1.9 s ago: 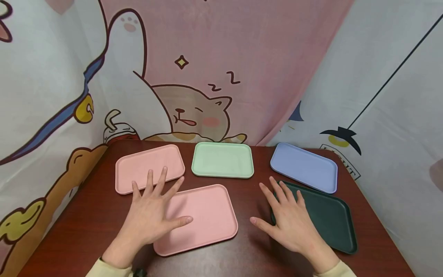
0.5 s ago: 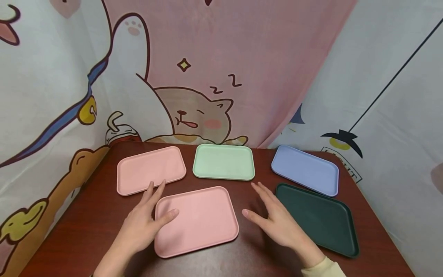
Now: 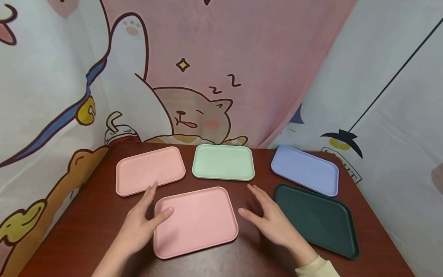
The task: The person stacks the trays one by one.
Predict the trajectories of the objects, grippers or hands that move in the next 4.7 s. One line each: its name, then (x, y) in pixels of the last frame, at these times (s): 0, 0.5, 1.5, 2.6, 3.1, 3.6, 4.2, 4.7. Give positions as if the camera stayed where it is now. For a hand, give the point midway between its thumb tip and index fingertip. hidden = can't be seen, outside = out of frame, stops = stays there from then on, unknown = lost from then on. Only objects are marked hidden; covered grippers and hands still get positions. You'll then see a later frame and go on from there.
large pink tray: (196, 222) (196, 222) (196, 222) (194, 222) (193, 220) (197, 215) (203, 213) (210, 211)
left hand: (169, 195) (162, 197) (157, 209) (158, 216) (157, 213) (161, 208) (167, 203) (173, 200)
right hand: (248, 197) (243, 196) (240, 199) (236, 203) (238, 201) (244, 201) (251, 201) (256, 201)

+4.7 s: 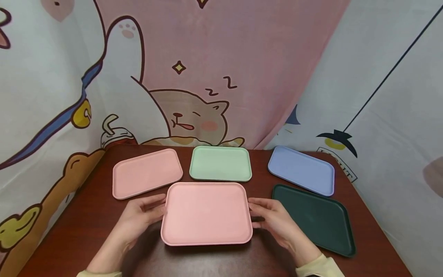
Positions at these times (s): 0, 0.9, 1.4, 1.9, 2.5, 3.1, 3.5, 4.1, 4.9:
large pink tray: (207, 212) (218, 214) stops
left hand: (170, 202) (182, 203) (185, 203) (186, 204) (188, 202) (188, 204) (188, 204) (188, 206) (186, 203)
right hand: (253, 202) (264, 208) (265, 210) (264, 210) (262, 209) (261, 209) (259, 209) (260, 209) (264, 205)

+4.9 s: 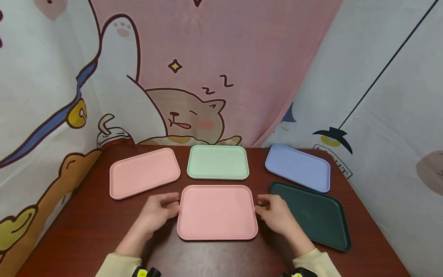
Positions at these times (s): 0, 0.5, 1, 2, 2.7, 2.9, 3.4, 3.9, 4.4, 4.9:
dark green tray: (309, 215) (309, 215) (309, 215) (309, 215) (309, 215) (309, 215) (309, 214) (309, 213) (310, 208) (304, 200)
left hand: (184, 202) (188, 192) (209, 182) (248, 184) (269, 190) (271, 192) (277, 196) (278, 196) (276, 191) (267, 184)
right hand: (261, 203) (277, 197) (295, 194) (345, 205) (356, 217) (354, 219) (352, 219) (351, 218) (354, 212) (351, 202)

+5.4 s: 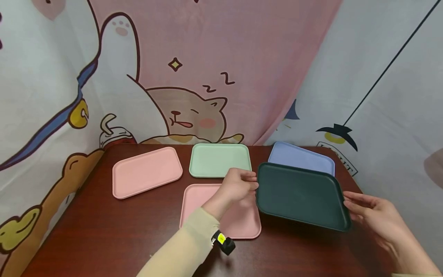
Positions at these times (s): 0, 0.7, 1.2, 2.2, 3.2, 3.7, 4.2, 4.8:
dark green tray: (302, 195) (288, 194) (274, 195) (248, 195) (236, 197) (231, 199) (227, 200) (224, 204)
left hand: (263, 180) (251, 181) (237, 183) (214, 187) (200, 191) (196, 193) (192, 194) (190, 197)
right hand: (348, 197) (331, 196) (320, 194) (292, 191) (279, 191) (275, 193) (272, 195) (268, 199)

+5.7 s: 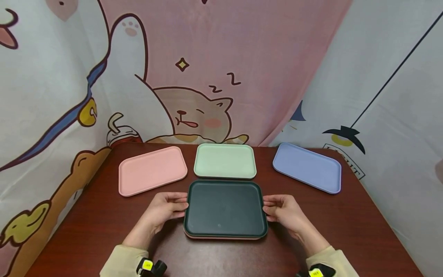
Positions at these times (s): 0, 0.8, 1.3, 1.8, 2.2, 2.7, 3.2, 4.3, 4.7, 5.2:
left hand: (193, 201) (192, 203) (192, 203) (192, 203) (192, 203) (192, 201) (190, 191) (194, 167) (195, 162) (197, 159)
right hand: (268, 204) (266, 205) (267, 206) (266, 205) (266, 206) (267, 204) (269, 197) (269, 172) (267, 167) (265, 162)

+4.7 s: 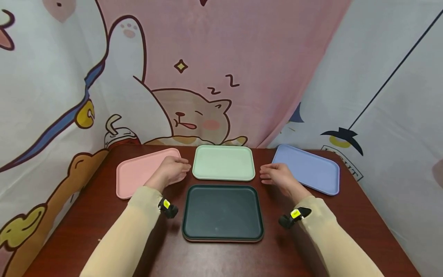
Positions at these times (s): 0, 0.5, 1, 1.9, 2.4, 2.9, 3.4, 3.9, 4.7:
left hand: (194, 164) (196, 161) (195, 159) (197, 160) (197, 159) (198, 157) stops
right hand: (266, 168) (263, 164) (260, 163) (259, 164) (259, 163) (259, 162) (259, 163) (258, 160) (263, 160)

